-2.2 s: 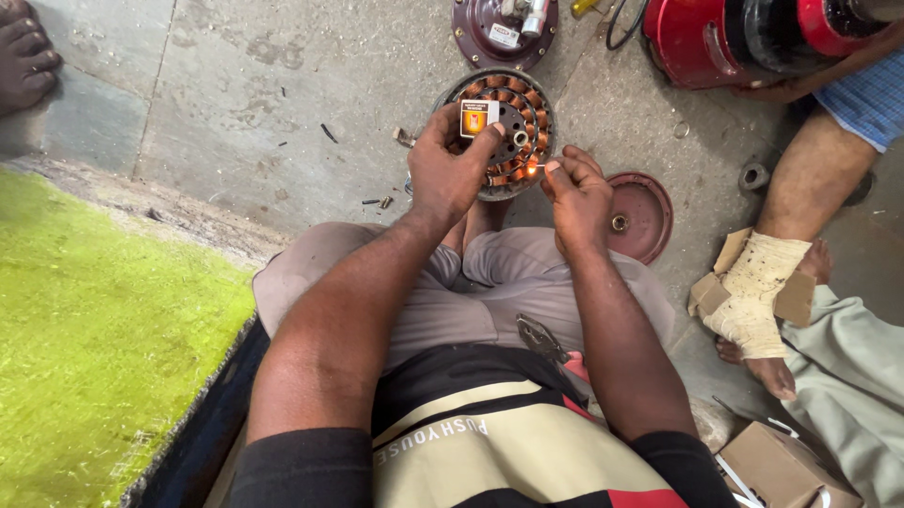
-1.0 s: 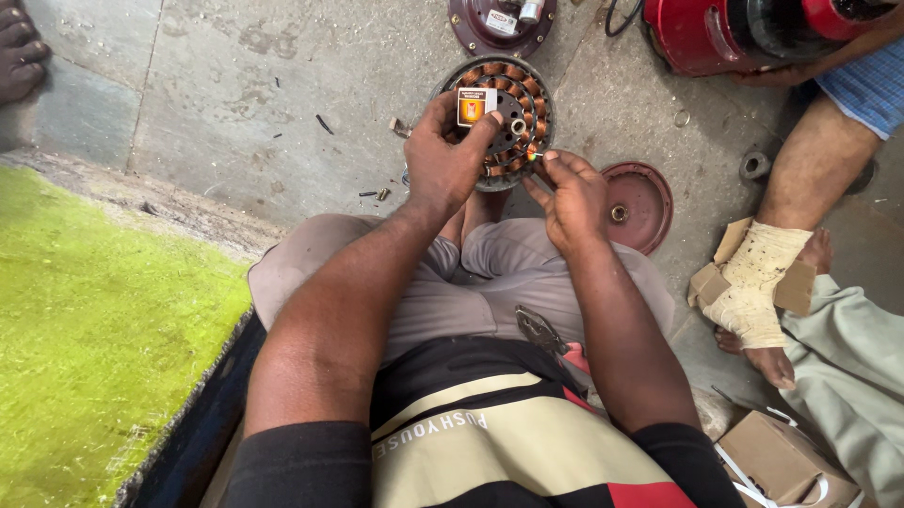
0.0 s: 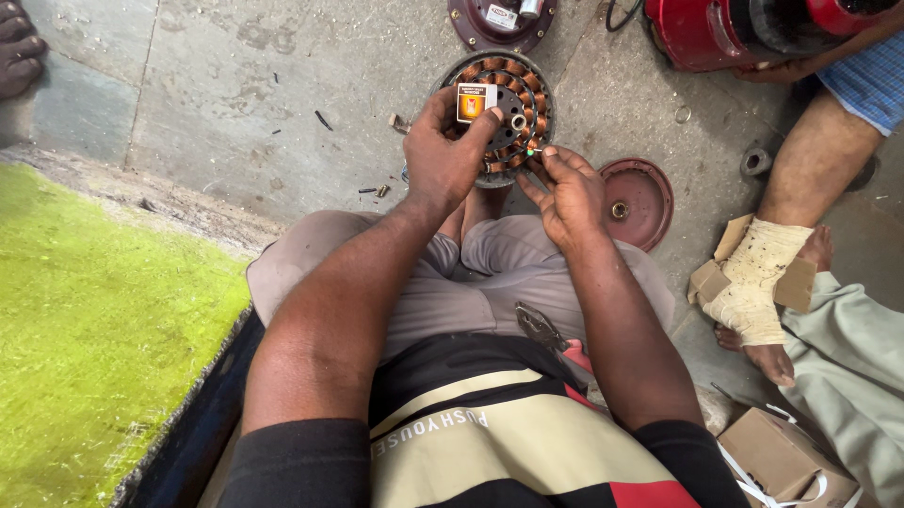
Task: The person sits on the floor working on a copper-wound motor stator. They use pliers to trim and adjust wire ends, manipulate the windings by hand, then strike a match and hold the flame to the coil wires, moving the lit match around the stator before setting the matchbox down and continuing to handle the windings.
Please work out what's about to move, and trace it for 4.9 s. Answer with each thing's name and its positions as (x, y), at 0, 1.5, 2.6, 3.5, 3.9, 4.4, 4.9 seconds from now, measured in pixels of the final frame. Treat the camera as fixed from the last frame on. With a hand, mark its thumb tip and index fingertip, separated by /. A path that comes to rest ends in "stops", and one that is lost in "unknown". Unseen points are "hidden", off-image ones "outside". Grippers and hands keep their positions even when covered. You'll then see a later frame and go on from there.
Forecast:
orange and white matchbox: (476, 102) (477, 100) (395, 87) (387, 103) (400, 81) stops
left hand: (492, 113)/(468, 91) (492, 113)/(468, 90) (420, 90)/(394, 86) (412, 105)/(384, 109) (411, 101)/(393, 98) (517, 165)/(537, 148) (503, 168)/(518, 160)
right hand: (548, 147)/(543, 142) (550, 148)/(543, 142) (580, 132)/(589, 116) (524, 161)/(535, 161) (522, 173)/(530, 169) (536, 150)/(541, 150) (551, 164)/(547, 167)

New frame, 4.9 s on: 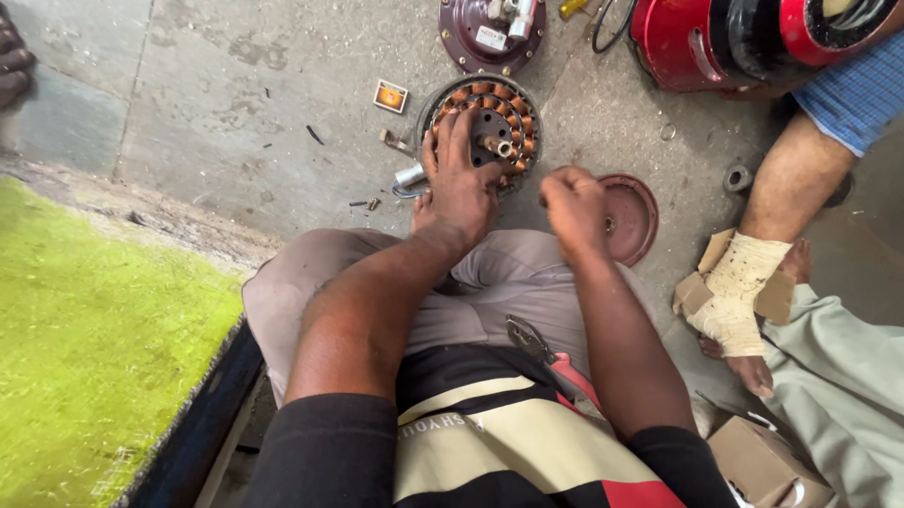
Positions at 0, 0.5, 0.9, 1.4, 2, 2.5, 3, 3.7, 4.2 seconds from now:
left hand: (493, 183)/(508, 174) (496, 184)/(506, 180) (495, 184)/(507, 177) (494, 182)/(503, 174) (435, 150)/(432, 144) (433, 178)/(442, 159) (435, 175)/(432, 128) (444, 179)/(446, 146) (447, 189)/(450, 183)
right hand: (540, 179)/(536, 181) (516, 180)/(516, 177) (537, 183)/(536, 187) (514, 176)/(512, 187) (512, 192)/(504, 198) (512, 200)/(511, 207) (483, 194)/(487, 174) stops

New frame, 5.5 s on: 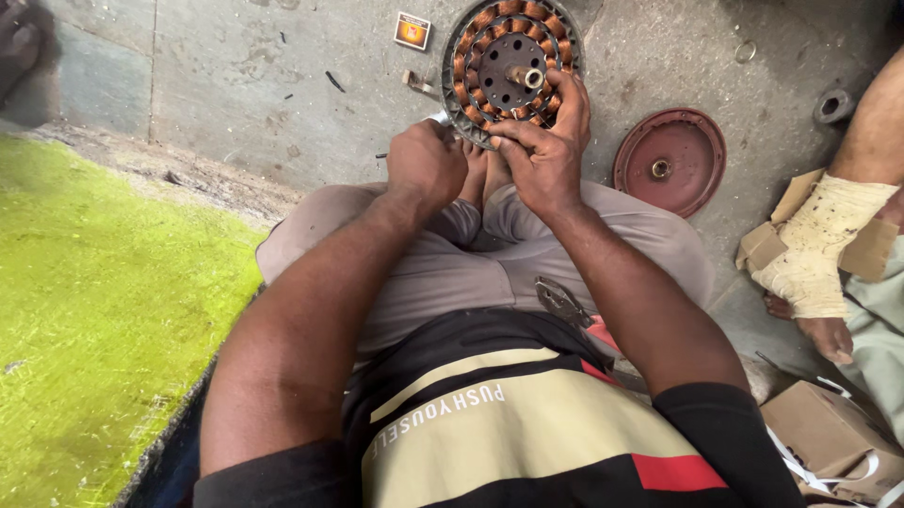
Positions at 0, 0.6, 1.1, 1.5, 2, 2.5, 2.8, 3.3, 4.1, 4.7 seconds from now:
left hand: (456, 137)/(447, 138) (475, 147)/(478, 136) (492, 137)/(479, 136) (456, 108)/(462, 90) (496, 126)/(493, 114) (506, 122)/(485, 106) (504, 118)/(484, 100) (477, 111)/(485, 90) (526, 105)/(505, 104) outside
right hand: (496, 145)/(494, 134) (496, 148)/(496, 135) (504, 142)/(495, 131) (511, 132)/(515, 114) (508, 131)/(512, 118) (510, 132)/(510, 117) (509, 128)/(510, 115) (507, 127)/(510, 112) (529, 112)/(529, 98) (546, 104)/(550, 81)

